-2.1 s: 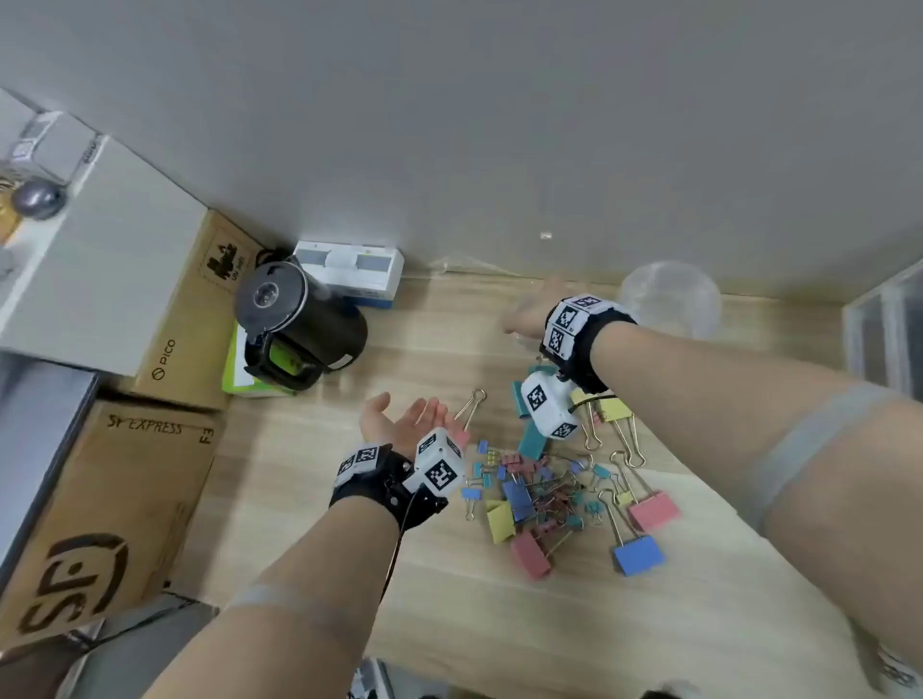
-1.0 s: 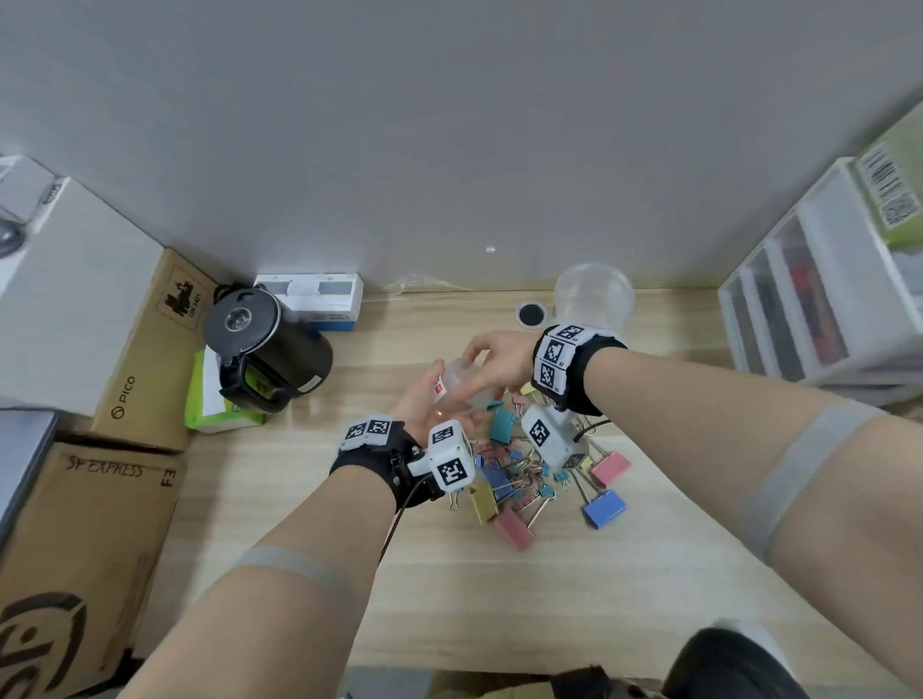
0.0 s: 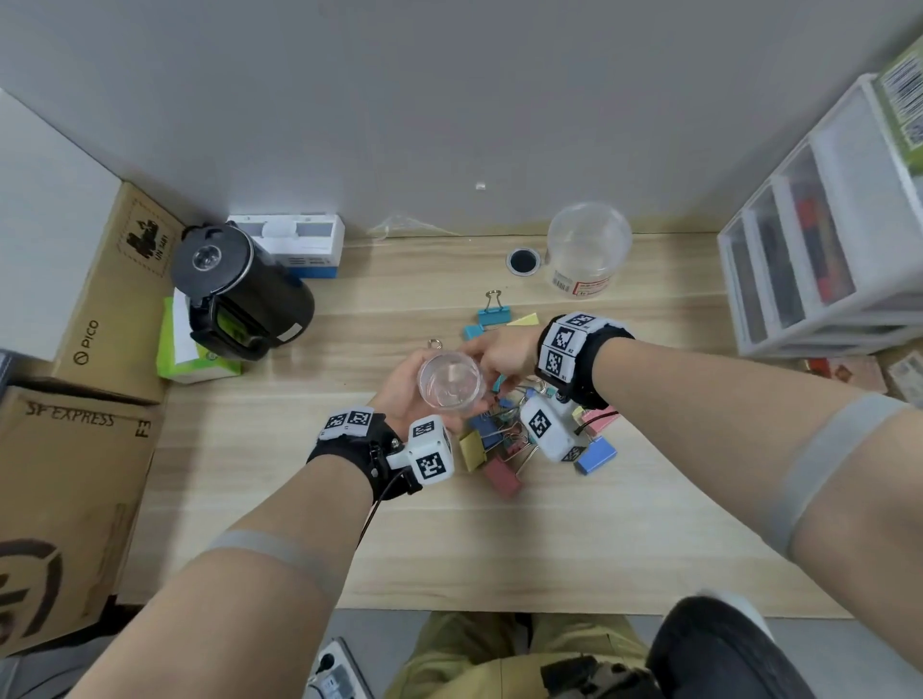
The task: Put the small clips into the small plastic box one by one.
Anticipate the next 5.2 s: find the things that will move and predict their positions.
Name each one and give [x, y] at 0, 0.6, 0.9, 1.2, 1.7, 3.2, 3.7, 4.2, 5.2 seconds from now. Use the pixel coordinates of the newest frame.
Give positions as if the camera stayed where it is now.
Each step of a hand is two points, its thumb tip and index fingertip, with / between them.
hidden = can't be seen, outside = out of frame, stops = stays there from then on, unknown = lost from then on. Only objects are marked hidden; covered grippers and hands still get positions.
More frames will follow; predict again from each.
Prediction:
small clear round plastic box: [450, 380] [441, 399] [440, 413] [467, 428] [443, 425] [448, 412] [444, 417] [461, 407] [427, 427]
large yellow binder clip: [472, 451] [472, 451] [472, 451] [478, 466] [450, 501] stops
left hand: [456, 362]/[488, 358] [438, 378]/[473, 402] [435, 392]/[465, 410] [465, 408]/[487, 437] [439, 404]/[463, 429] [445, 392]/[471, 418] [445, 395]/[472, 423] [466, 385]/[483, 406] [417, 410]/[454, 427]
right hand: [489, 385]/[449, 374] [519, 436]/[503, 392] [519, 429]/[507, 409] [519, 418]/[501, 399] [530, 428]/[516, 402] [534, 432]/[526, 425] [533, 425]/[526, 423] [478, 405]/[476, 391] [498, 448]/[499, 409]

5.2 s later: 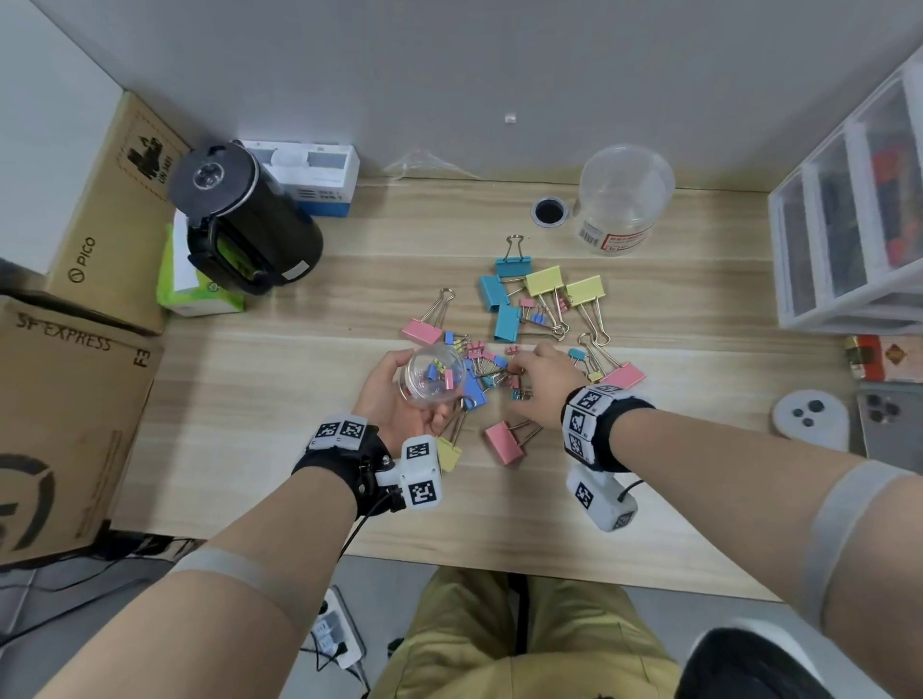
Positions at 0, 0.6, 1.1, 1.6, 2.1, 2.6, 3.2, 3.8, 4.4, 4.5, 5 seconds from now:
small clear round plastic box: [433, 375] [435, 372] [438, 371] [461, 362] [477, 365] [459, 363] [444, 356] [440, 355] [428, 382] stops
large blue binder clip: [473, 391] [473, 391] [473, 391] [473, 391] [473, 391] [473, 391] [473, 391] [473, 391] [473, 391] [473, 391] [472, 410]
small teal binder clip: hidden hidden hidden hidden [551, 380] [551, 380] [534, 344] hidden hidden hidden hidden
left hand: [423, 356]/[461, 377] [425, 356]/[457, 374] [432, 352]/[463, 375] [460, 338]/[486, 359] [464, 342]/[495, 367] [450, 343]/[481, 366] [432, 336]/[466, 360] [430, 335]/[462, 360] [416, 364]/[452, 383] stops
right hand: [506, 405]/[510, 365] [528, 387]/[518, 369] [534, 374]/[528, 366] [464, 344]/[471, 332] [577, 371]/[567, 367] [566, 388]/[550, 374] [527, 352]/[525, 343] [462, 326]/[463, 321] [531, 377]/[501, 363] [524, 381]/[497, 365] [510, 398]/[503, 390]

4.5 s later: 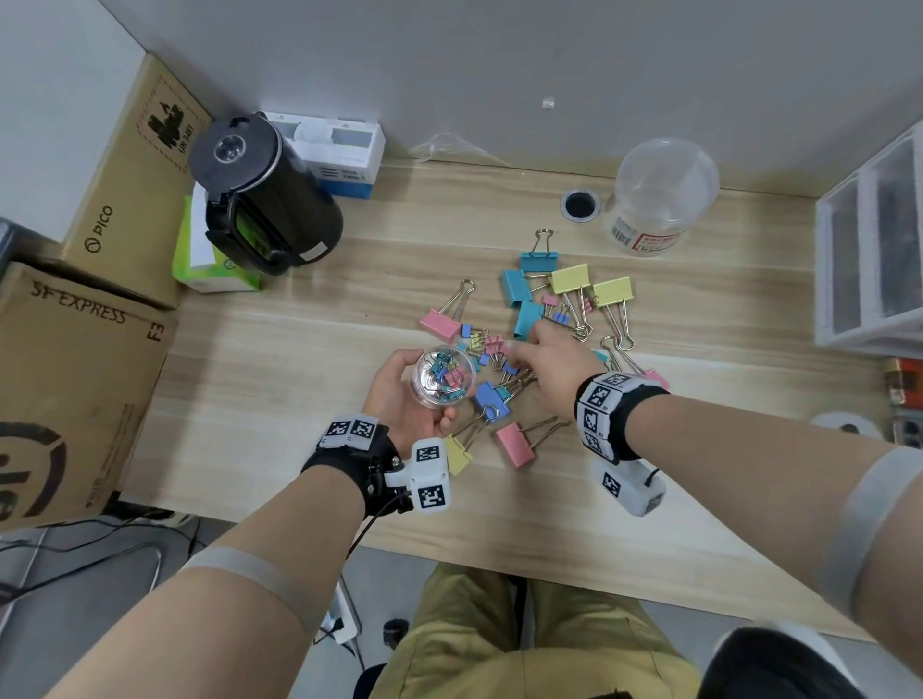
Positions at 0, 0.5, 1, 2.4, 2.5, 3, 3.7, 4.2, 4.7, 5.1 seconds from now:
small clear round plastic box: [443, 376] [440, 373] [449, 369] [448, 370] [448, 372] [446, 373] [435, 372] [421, 366] [425, 360] [429, 360]
large blue binder clip: [490, 402] [488, 408] [493, 426] [485, 440] [478, 440] [466, 446] stops
small teal binder clip: hidden hidden [505, 398] [505, 398] [505, 398] [505, 398] [504, 395] [501, 375] hidden hidden
left hand: [433, 356]/[468, 377] [432, 354]/[464, 375] [440, 350]/[473, 369] [435, 353]/[471, 372] [437, 355]/[472, 373] [435, 354]/[469, 375] [421, 354]/[460, 375] [408, 350]/[442, 368] [411, 342]/[445, 364] [413, 343]/[447, 367]
right hand: [542, 382]/[515, 363] [527, 398]/[520, 390] [534, 432]/[537, 430] [542, 434]/[543, 429] [538, 437]/[543, 429] [529, 434]/[524, 432] [503, 412]/[499, 385] [500, 389]/[485, 328] [486, 383]/[470, 348] [496, 372]/[485, 362]

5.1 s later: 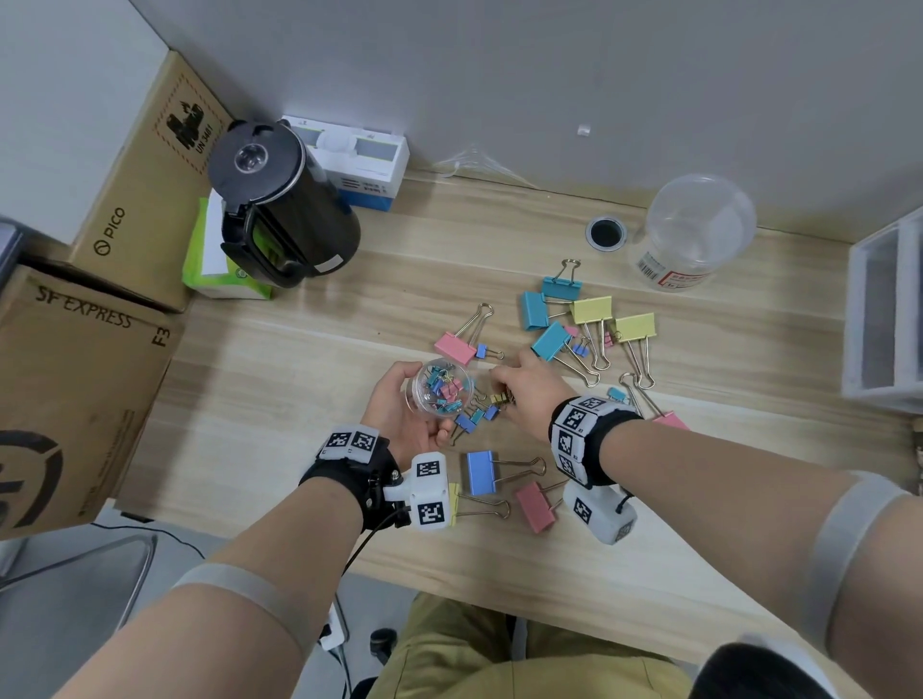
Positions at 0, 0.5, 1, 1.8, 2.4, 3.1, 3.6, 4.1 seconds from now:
small clear round plastic box: [443, 388] [447, 396] [458, 395] [421, 404] [430, 410] [435, 399] stops
small yellow binder clip: [499, 396] [514, 402] [465, 389] hidden hidden hidden hidden hidden
small teal binder clip: hidden hidden hidden [477, 415] hidden hidden [518, 393] [451, 378]
left hand: [427, 370]/[460, 395] [432, 378]/[461, 405] [456, 375]/[478, 398] [411, 386]/[441, 414] [418, 391]/[450, 422] [427, 380]/[457, 408] [427, 374]/[457, 404] [446, 369]/[463, 389]
right hand: [510, 402]/[499, 391] [527, 413]/[518, 404] [472, 400]/[470, 384] [522, 428]/[512, 375] [465, 433]/[461, 374] [486, 412]/[469, 398] [510, 405]/[501, 403] [443, 393]/[433, 372]

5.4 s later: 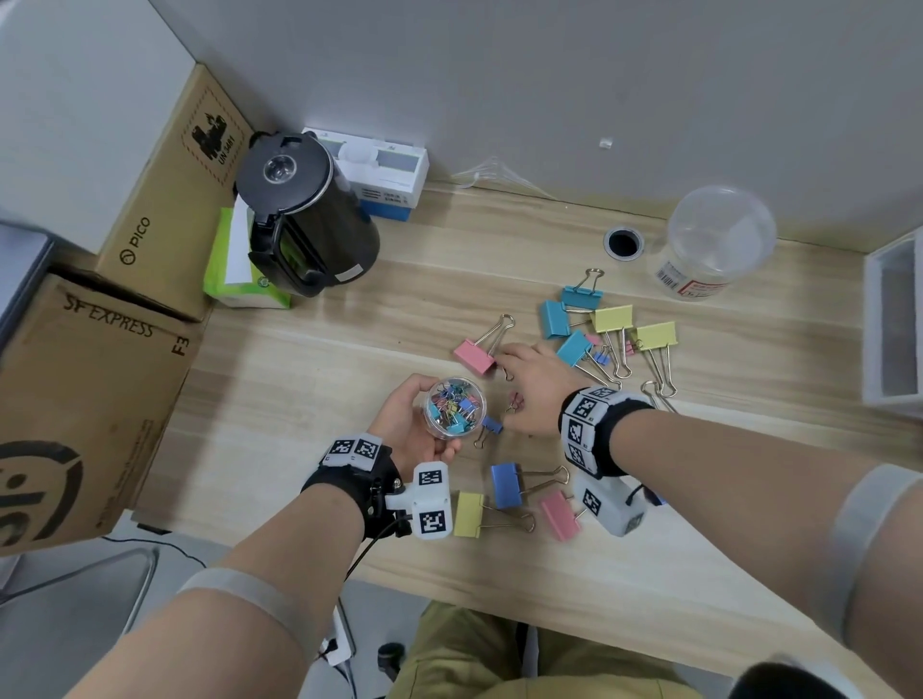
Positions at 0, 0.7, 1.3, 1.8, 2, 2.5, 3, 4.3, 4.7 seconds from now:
small clear round plastic box: [454, 408] [476, 414] [456, 407] [463, 412] [467, 414] [471, 416] [477, 410] [453, 413] [452, 415]
small blue binder clip: [492, 425] [495, 425] [497, 424] [520, 423] [518, 422] [503, 444] [503, 444] [503, 444] [503, 436]
small pink binder clip: [515, 401] hidden hidden hidden hidden [546, 413] [528, 442] [528, 442] [524, 436]
left hand: [442, 389]/[471, 419] [466, 392]/[494, 425] [445, 388]/[479, 411] [453, 394]/[482, 418] [456, 395]/[487, 421] [464, 398]/[491, 421] [467, 392]/[492, 423] [442, 395]/[472, 421] [443, 397]/[470, 419]
right hand: [505, 419]/[496, 358] [509, 438]/[497, 405] [499, 435]/[487, 412] [519, 434]/[511, 411] [529, 430]/[513, 412] [545, 418]/[534, 414] [542, 395]/[534, 383] [509, 459]/[490, 414] [477, 460]/[483, 424]

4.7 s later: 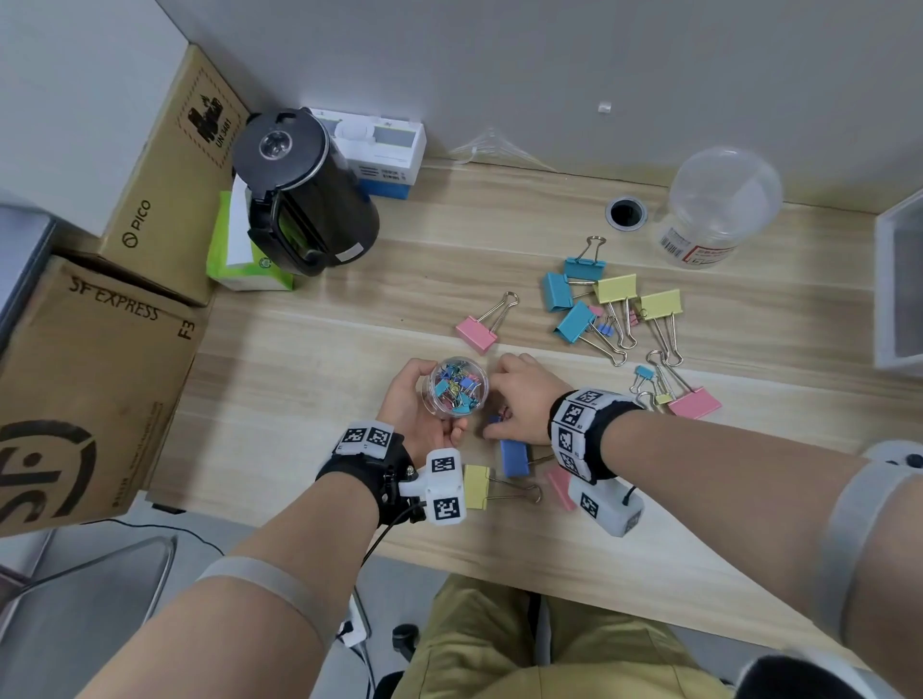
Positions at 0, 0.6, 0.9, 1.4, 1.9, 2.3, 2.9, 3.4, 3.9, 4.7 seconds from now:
small clear round plastic box: [456, 388] [458, 387] [459, 387] [461, 385] [464, 385] [476, 382] [474, 383] [474, 384] [494, 379] [535, 370]
small blue binder clip: [507, 407] [508, 396] [511, 399] [524, 401] [528, 361] [479, 375] [479, 377] [480, 377] hidden hidden
small blue binder clip: hidden hidden hidden hidden hidden hidden hidden [542, 390] [508, 371] [537, 358]
left hand: [446, 369]/[474, 392] [444, 370]/[476, 392] [447, 369]/[476, 392] [448, 368]/[478, 391] [453, 367]/[481, 393] [467, 364]/[493, 392] [466, 365]/[495, 389] [465, 367]/[493, 393] [495, 360]/[521, 389] [527, 350]/[555, 375]
right hand: [482, 432]/[487, 398] [508, 413]/[502, 384] [514, 406]/[506, 394] [528, 407]/[517, 403] [523, 374]/[526, 361] [501, 335]/[507, 337] [561, 383]/[553, 383] [550, 398]/[548, 386] [508, 380]/[515, 372] [689, 405]/[681, 395]

